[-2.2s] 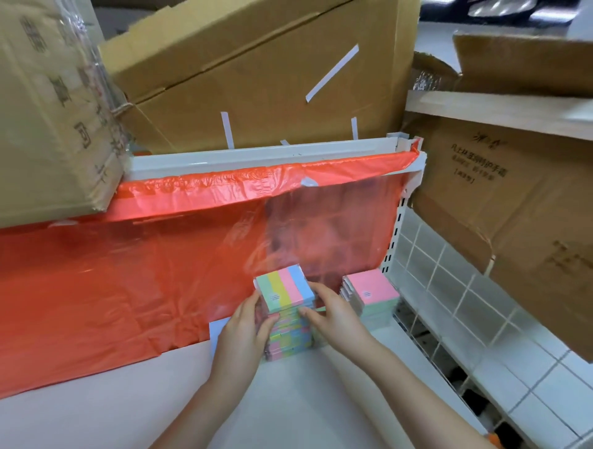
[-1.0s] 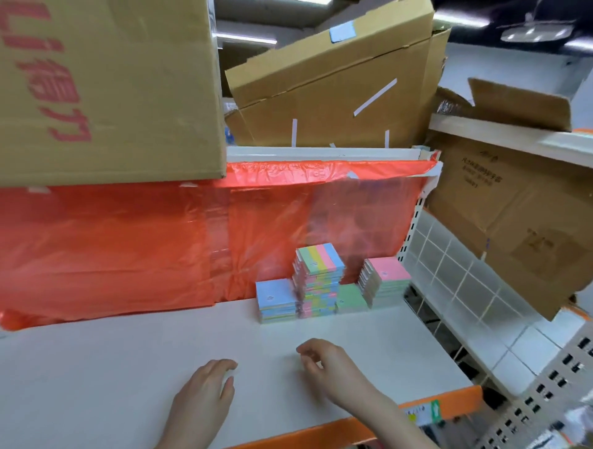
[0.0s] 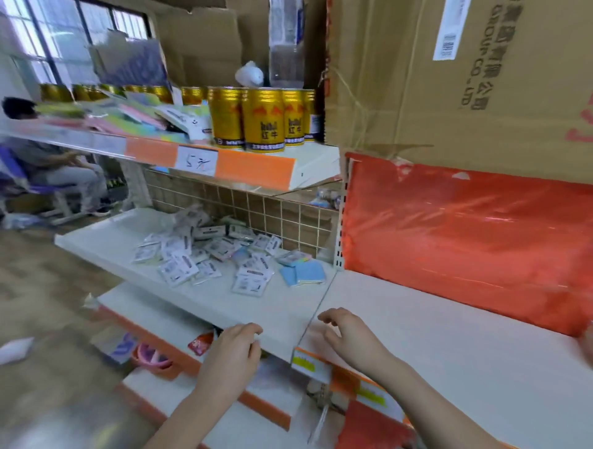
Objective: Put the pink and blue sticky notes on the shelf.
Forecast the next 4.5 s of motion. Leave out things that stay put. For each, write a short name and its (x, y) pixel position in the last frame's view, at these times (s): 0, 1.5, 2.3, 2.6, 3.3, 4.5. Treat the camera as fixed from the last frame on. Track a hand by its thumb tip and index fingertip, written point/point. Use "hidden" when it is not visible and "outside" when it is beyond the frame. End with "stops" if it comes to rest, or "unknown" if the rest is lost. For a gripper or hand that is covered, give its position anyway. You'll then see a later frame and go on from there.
pink sticky note pack: (250, 283) (249, 281) (265, 298) (264, 306) (261, 305) (469, 422)
blue sticky note pack: (309, 271) (300, 275) (316, 304) (305, 320) (301, 322) outside
left hand: (255, 339)/(261, 327) (252, 285)/(246, 276) (255, 289)/(263, 279) (250, 297)/(260, 287) (245, 312)/(278, 292) (460, 442)/(471, 401)
right hand: (326, 327)/(317, 314) (287, 280)/(300, 276) (322, 299)/(316, 307) (308, 335)/(306, 321) (286, 327)/(311, 304) outside

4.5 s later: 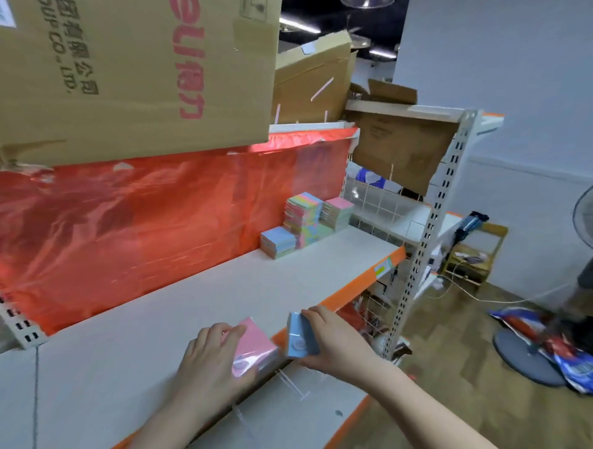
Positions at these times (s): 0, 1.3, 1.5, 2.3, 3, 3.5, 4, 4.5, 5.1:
pink sticky note pack: (251, 348) (306, 246) (291, 244) (254, 257) (294, 202) (338, 186) (341, 200) stops
blue sticky note pack: (301, 335) (337, 238) (322, 236) (274, 234) (279, 231) stops
left hand: (254, 367)/(244, 335) (312, 255)/(301, 242) (297, 251)/(285, 240) (265, 262)/(248, 255) (302, 208)/(287, 194) (344, 191)/(335, 176) (346, 203)/(338, 193) (349, 204)/(340, 193) (287, 234)/(278, 232)
right hand: (290, 355)/(301, 310) (334, 248)/(331, 222) (320, 245)/(314, 220) (279, 235)/(274, 232) (319, 191)/(312, 191) (357, 198)/(351, 196) (366, 215)/(359, 213) (363, 216)/(356, 215) (311, 233)/(300, 234)

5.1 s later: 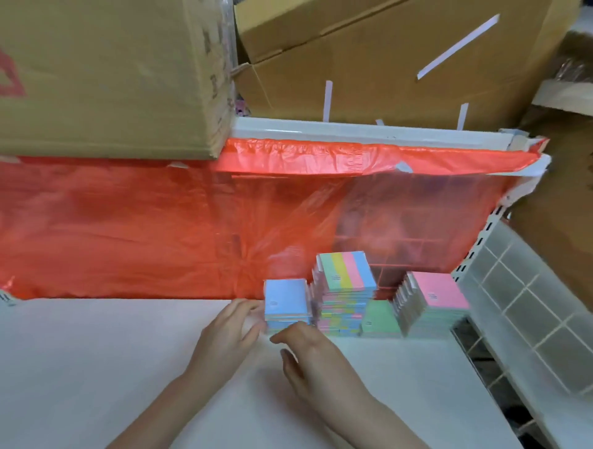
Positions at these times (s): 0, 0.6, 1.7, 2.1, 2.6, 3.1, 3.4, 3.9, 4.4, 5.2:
left hand: (262, 320)/(264, 304) (281, 323)/(272, 299) (246, 337)/(249, 312) (170, 387)/(180, 361) outside outside outside outside outside outside
right hand: (285, 349)/(270, 337) (282, 336)/(276, 311) (277, 335)/(269, 326) (227, 371)/(212, 362) (5, 441)/(4, 420) outside outside outside outside outside

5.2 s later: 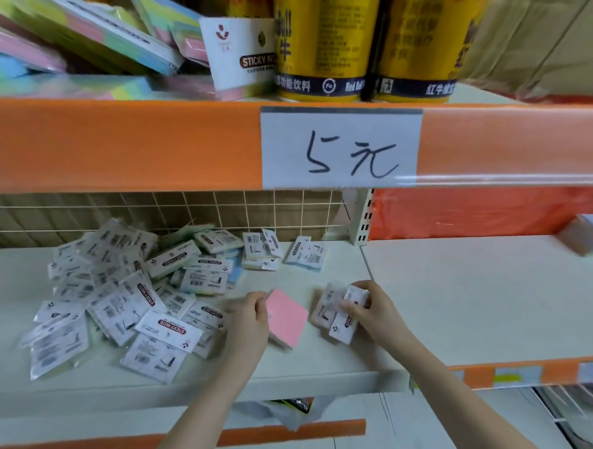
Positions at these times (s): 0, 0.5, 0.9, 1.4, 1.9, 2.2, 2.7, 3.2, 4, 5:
pink sticky note pack: (284, 318) (280, 321) (285, 319) (291, 314) (295, 313) (331, 307) (490, 310) outside outside (592, 237)
blue sticky note pack: (338, 311) (338, 315) (341, 315) (338, 315) (344, 313) (380, 311) (539, 324) outside outside outside
left hand: (258, 297)/(264, 293) (263, 319)/(260, 299) (293, 340)/(298, 301) (296, 334)/(300, 300) (301, 328)/(299, 293) (339, 319)/(336, 281) (514, 334)/(500, 285) outside outside outside
right hand: (341, 302)/(349, 292) (376, 312)/(345, 311) (356, 305)/(350, 300) (341, 319)/(325, 297) (335, 330)/(338, 289) (369, 326)/(380, 285) (532, 340)/(545, 295) outside outside outside

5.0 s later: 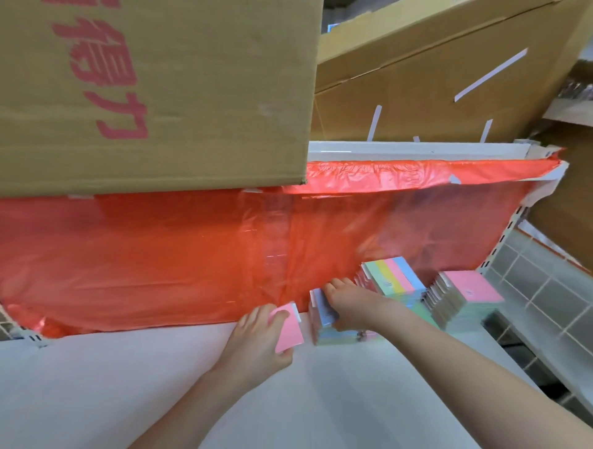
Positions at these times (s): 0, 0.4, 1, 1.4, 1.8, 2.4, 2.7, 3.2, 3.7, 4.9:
pink sticky note pack: (285, 328) (291, 325) (372, 291) (501, 263) (476, 276) (470, 282) (478, 281) stops
blue sticky note pack: (324, 306) (324, 305) (331, 304) (335, 303) (335, 303) (335, 303) (335, 303) (335, 303) (333, 305) (339, 308)
left hand: (290, 356)/(288, 323) (296, 351)/(293, 320) (386, 312)/(372, 272) (487, 282)/(482, 259) (461, 299)/(449, 296) (472, 297)/(452, 287) (464, 307)/(460, 300) (333, 331)/(313, 309) (331, 331)/(324, 306) (294, 364)/(300, 346)
right hand: (340, 315)/(331, 297) (339, 310)/(330, 300) (381, 297)/(381, 272) (522, 275)/(518, 259) (499, 280)/(486, 271) (496, 287)/(482, 279) (498, 289)/(498, 280) (364, 349)/(347, 329) (343, 330)/(330, 330) (338, 373)/(324, 357)

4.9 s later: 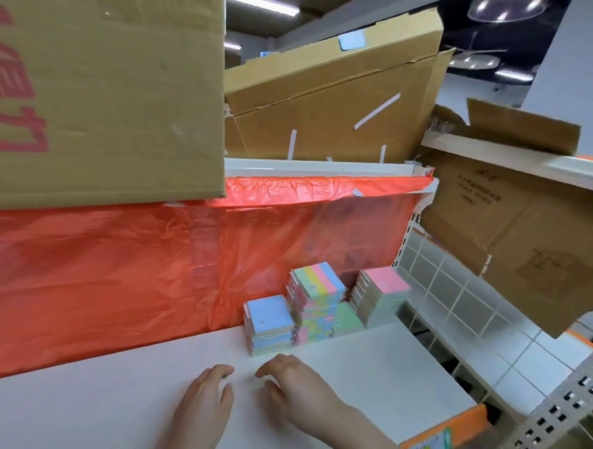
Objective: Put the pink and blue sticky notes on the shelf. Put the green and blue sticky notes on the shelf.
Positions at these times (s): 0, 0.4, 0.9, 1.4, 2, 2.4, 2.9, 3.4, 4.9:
left hand: (227, 378)/(233, 359) (152, 431)/(163, 406) outside unknown
right hand: (270, 379)/(257, 365) (217, 406)/(201, 397) outside outside unknown

